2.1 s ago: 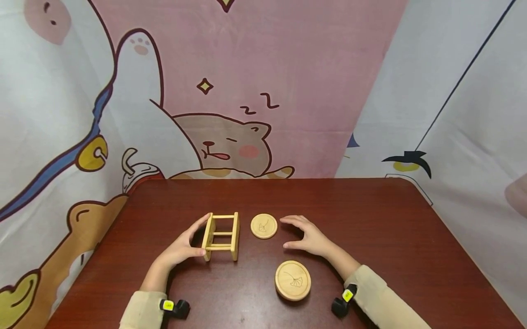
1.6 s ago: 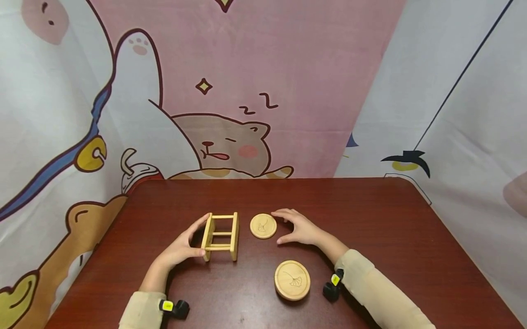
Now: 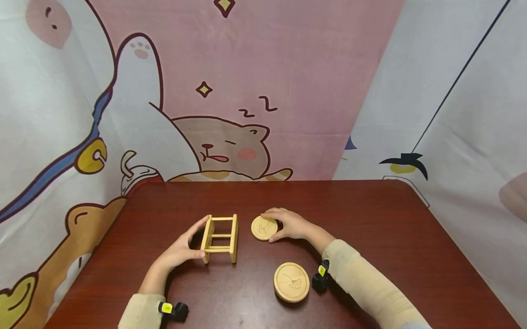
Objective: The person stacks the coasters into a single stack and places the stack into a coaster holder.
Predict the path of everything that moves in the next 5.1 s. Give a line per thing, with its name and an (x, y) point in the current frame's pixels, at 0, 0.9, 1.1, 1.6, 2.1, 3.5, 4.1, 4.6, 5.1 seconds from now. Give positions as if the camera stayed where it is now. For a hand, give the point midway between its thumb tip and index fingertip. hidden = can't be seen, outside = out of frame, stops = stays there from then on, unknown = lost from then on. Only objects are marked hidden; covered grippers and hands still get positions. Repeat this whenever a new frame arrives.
round wooden coaster: (263, 228) (273, 228) (277, 227) (283, 225) (288, 230) (293, 264) (294, 277) stops
right hand: (270, 229) (280, 229) (283, 229) (291, 227) (295, 232) (302, 269) (301, 281) stops

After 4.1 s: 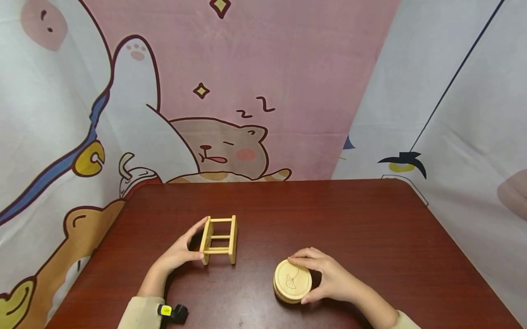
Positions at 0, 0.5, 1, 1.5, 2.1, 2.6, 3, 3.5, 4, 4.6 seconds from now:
left hand: (212, 237) (212, 237) (212, 237) (212, 237) (211, 235) (208, 230) (218, 231) (238, 242) (260, 256) (279, 274)
right hand: (300, 282) (300, 283) (299, 284) (298, 284) (302, 278) (306, 273) (307, 274) (309, 279) (308, 284) (306, 287)

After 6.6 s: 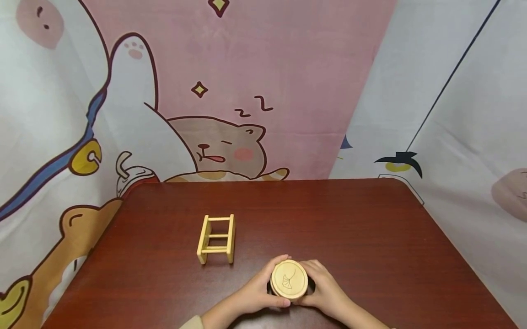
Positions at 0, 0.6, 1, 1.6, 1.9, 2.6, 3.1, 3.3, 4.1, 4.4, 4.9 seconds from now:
round wooden coaster: (289, 279) (289, 277) (290, 274) (288, 267) (287, 261) (287, 249) (289, 250) (288, 252) (287, 260) stops
stack of wooden coasters: (289, 281) (289, 279) (290, 277) (289, 271) (289, 267) (293, 258) (296, 258) (296, 260) (295, 265) stops
left hand: (295, 279) (294, 278) (295, 276) (295, 270) (294, 263) (296, 251) (297, 253) (297, 256) (296, 262) stops
right hand: (297, 285) (295, 284) (297, 283) (300, 277) (302, 271) (304, 260) (305, 261) (305, 262) (301, 267) stops

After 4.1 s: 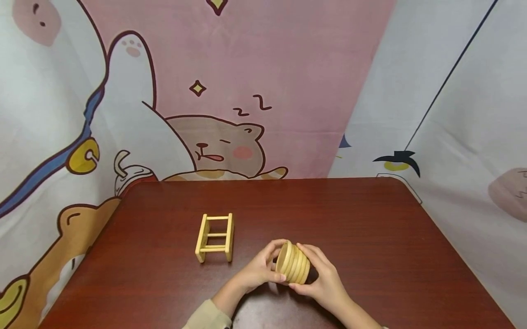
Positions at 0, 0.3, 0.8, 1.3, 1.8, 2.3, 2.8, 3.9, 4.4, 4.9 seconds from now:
round wooden coaster: (285, 259) (285, 259) (283, 262) (278, 261) (273, 259) (267, 253) (259, 245) (228, 227) (218, 225) (209, 223)
stack of wooden coasters: (293, 264) (293, 265) (293, 264) (289, 263) (284, 261) (277, 255) (271, 247) (239, 228) (229, 226) (220, 224)
left hand: (295, 261) (295, 260) (295, 263) (290, 262) (285, 261) (278, 254) (270, 242) (238, 225) (229, 223) (220, 220)
right hand: (299, 266) (298, 268) (296, 267) (290, 266) (284, 264) (277, 259) (270, 250) (240, 232) (230, 229) (221, 227)

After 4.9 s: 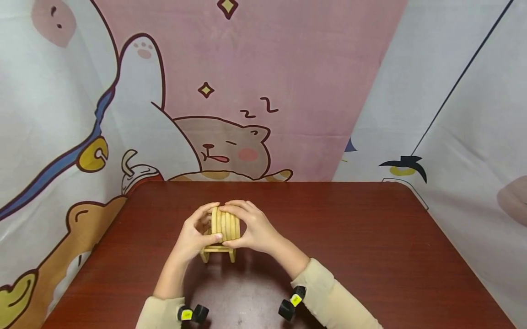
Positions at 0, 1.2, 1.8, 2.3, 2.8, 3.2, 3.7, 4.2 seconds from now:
round wooden coaster: (215, 223) (205, 224) (207, 226) (209, 227) (209, 229) stops
stack of wooden coasters: (226, 225) (215, 225) (217, 227) (219, 230) (219, 231) stops

